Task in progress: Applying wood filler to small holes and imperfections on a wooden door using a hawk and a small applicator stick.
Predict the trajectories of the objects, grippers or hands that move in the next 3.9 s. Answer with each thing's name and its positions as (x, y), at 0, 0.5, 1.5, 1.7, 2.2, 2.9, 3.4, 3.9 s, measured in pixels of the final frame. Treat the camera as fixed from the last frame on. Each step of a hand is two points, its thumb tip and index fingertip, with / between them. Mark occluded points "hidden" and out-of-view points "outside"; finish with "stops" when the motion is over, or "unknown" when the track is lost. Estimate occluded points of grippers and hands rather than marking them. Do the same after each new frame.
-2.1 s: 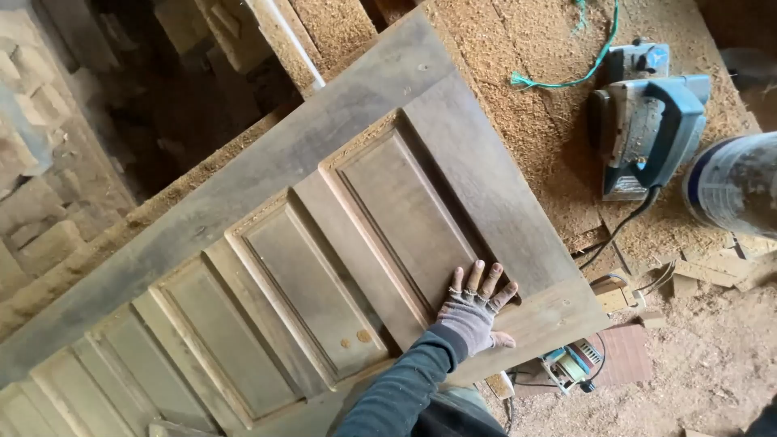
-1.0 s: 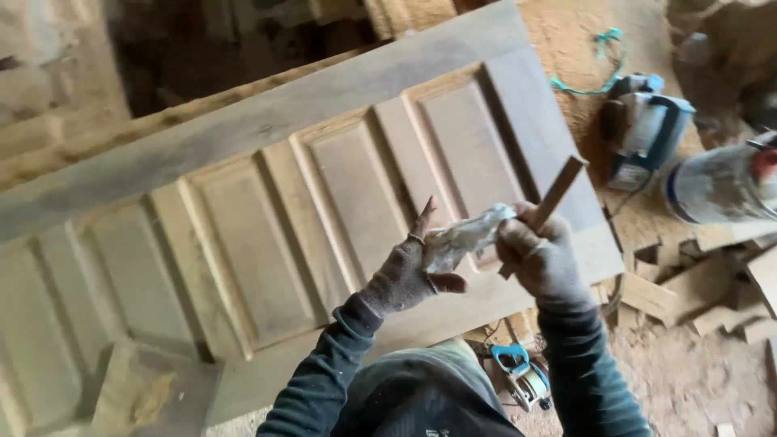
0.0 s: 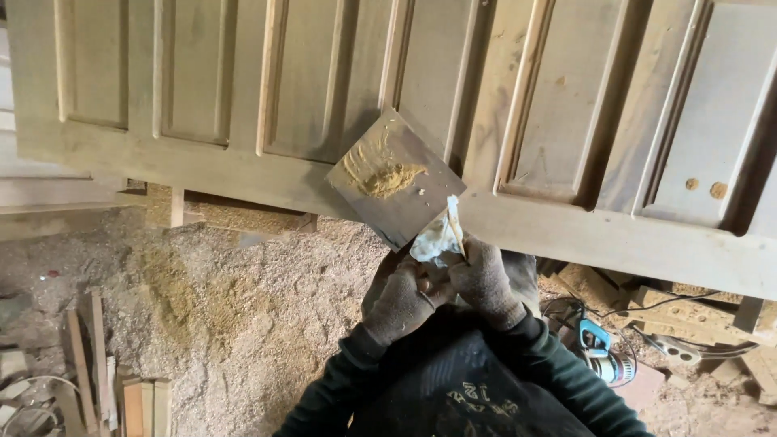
white plastic bag of paste: (437, 235) (383, 274) (352, 255) (356, 236) (393, 228) (356, 219) (373, 216) (370, 209)
flat wooden applicator stick: (459, 240) (405, 240) (426, 224) (407, 214) (430, 199) (429, 201) (411, 212) (408, 221)
left hand: (452, 275)/(429, 279) (371, 262)/(366, 258) (331, 218)/(359, 227) (360, 214)/(362, 213) (368, 213)/(398, 214) (367, 212)/(365, 219) (381, 193)/(379, 212) (381, 199)/(366, 218)
right hand: (444, 254)/(447, 246) (412, 264)/(414, 252) (439, 244)/(433, 228) (421, 237)/(414, 239) (400, 221)/(402, 217) (432, 234)/(431, 224) (421, 238)/(412, 240) (409, 238)/(404, 259)

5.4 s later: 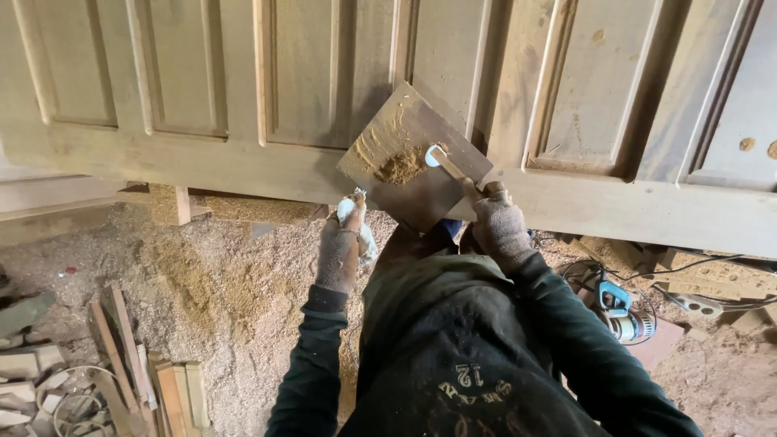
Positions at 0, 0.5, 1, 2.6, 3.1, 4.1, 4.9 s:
white plastic bag of paste: (356, 221) (371, 211) (627, 209) hidden hidden hidden hidden
flat wooden applicator stick: (458, 176) (451, 173) (424, 162) (424, 162) (445, 166) (470, 204) (473, 204)
square hawk board with wood filler: (414, 158) (414, 158) (414, 158) (414, 158) (414, 158) (434, 171) (435, 168)
left hand: (360, 201)/(361, 215) (371, 188)/(373, 198) (619, 188)/(617, 178) (443, 228)/(450, 234) (415, 241)/(404, 240) (416, 221)/(403, 224) (416, 222)/(402, 227)
right hand: (478, 211)/(464, 180) (474, 203)/(461, 181) (609, 248)/(615, 261) outside (527, 204)/(522, 197) (458, 244)/(459, 211) (466, 256)/(459, 220)

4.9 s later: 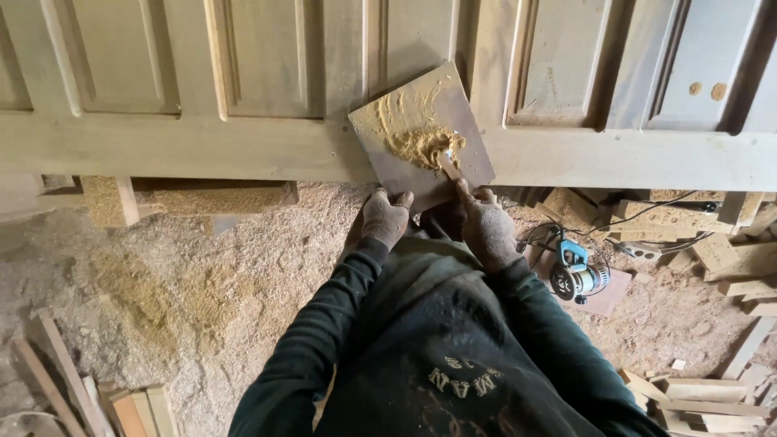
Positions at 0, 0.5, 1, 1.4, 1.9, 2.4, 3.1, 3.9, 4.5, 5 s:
right hand: (469, 222)/(458, 185) (475, 230)/(461, 184) (485, 219)/(471, 179) (462, 204)/(457, 161) (478, 228)/(467, 179) (472, 211)/(459, 172) (463, 207)/(455, 166) (475, 205)/(470, 197) (474, 216)/(465, 173) (477, 222)/(462, 178)

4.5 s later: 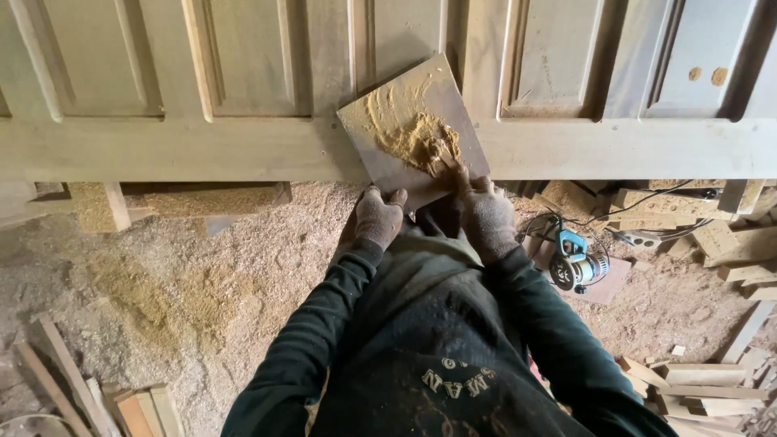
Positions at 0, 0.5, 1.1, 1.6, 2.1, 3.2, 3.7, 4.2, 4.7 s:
flat wooden applicator stick: (454, 168) (449, 174) (430, 140) (433, 171) (446, 197) (460, 178) (460, 165) (444, 167) (444, 164)
right hand: (468, 214)/(458, 170) (471, 221)/(455, 176) (454, 181)/(439, 152) (451, 215)/(448, 189) (459, 209)/(457, 203) (476, 225)/(460, 181) (465, 203)/(456, 164) (456, 201)/(445, 164) (455, 214)/(449, 169)

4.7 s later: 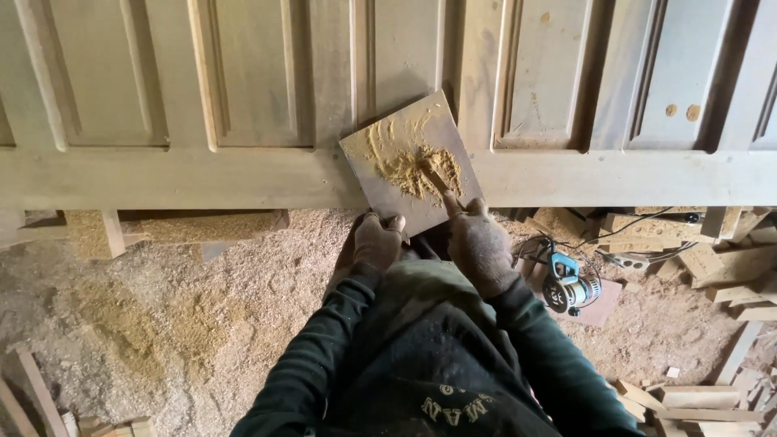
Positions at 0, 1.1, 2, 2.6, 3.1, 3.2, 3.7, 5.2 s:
flat wooden applicator stick: (442, 188) (446, 195) (446, 207) (444, 190) (443, 184) (445, 190) (444, 198) (422, 192)
square hawk board with wood filler: (412, 164) (410, 165) (411, 161) (411, 160) (409, 161) (410, 158) (408, 163) (396, 160)
left hand: (399, 211)/(386, 218) (401, 214)/(386, 222) (401, 216)/(386, 224) (400, 216)/(386, 223) (401, 213)/(386, 221) (402, 215)/(386, 222) (400, 216)/(387, 223) (336, 198)/(343, 206)
right hand: (454, 236)/(447, 193) (457, 229)/(442, 194) (467, 239)/(449, 208) (461, 221)/(450, 192) (456, 225)/(445, 197) (462, 229)/(446, 198) (455, 232)/(435, 190) (444, 216)/(427, 197)

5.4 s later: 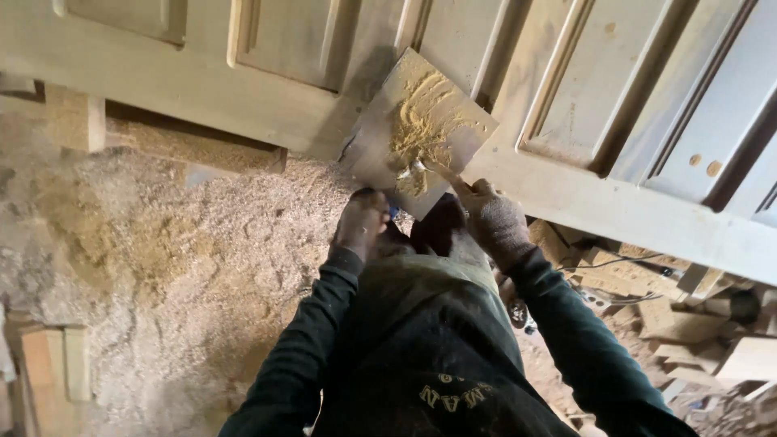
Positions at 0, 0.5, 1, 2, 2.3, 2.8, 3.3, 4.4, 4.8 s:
flat wooden applicator stick: (448, 176) (441, 176) (435, 182) (447, 182) (451, 179) (441, 181) (427, 177) (435, 169) (416, 179)
left hand: (385, 207)/(384, 211) (406, 212)/(410, 208) (403, 210)/(414, 207) (403, 211)/(397, 198) (405, 208)/(397, 197) (404, 208)/(397, 197) (403, 208)/(399, 197) (402, 211)/(398, 201) (401, 205)/(391, 195)
right hand: (467, 202)/(444, 175) (478, 206)/(469, 193) (470, 201)/(466, 195) (479, 190)/(452, 181) (483, 193)/(450, 187) (483, 198)/(475, 190) (464, 190)/(460, 186) (478, 196)/(466, 187) (464, 208)/(447, 197)

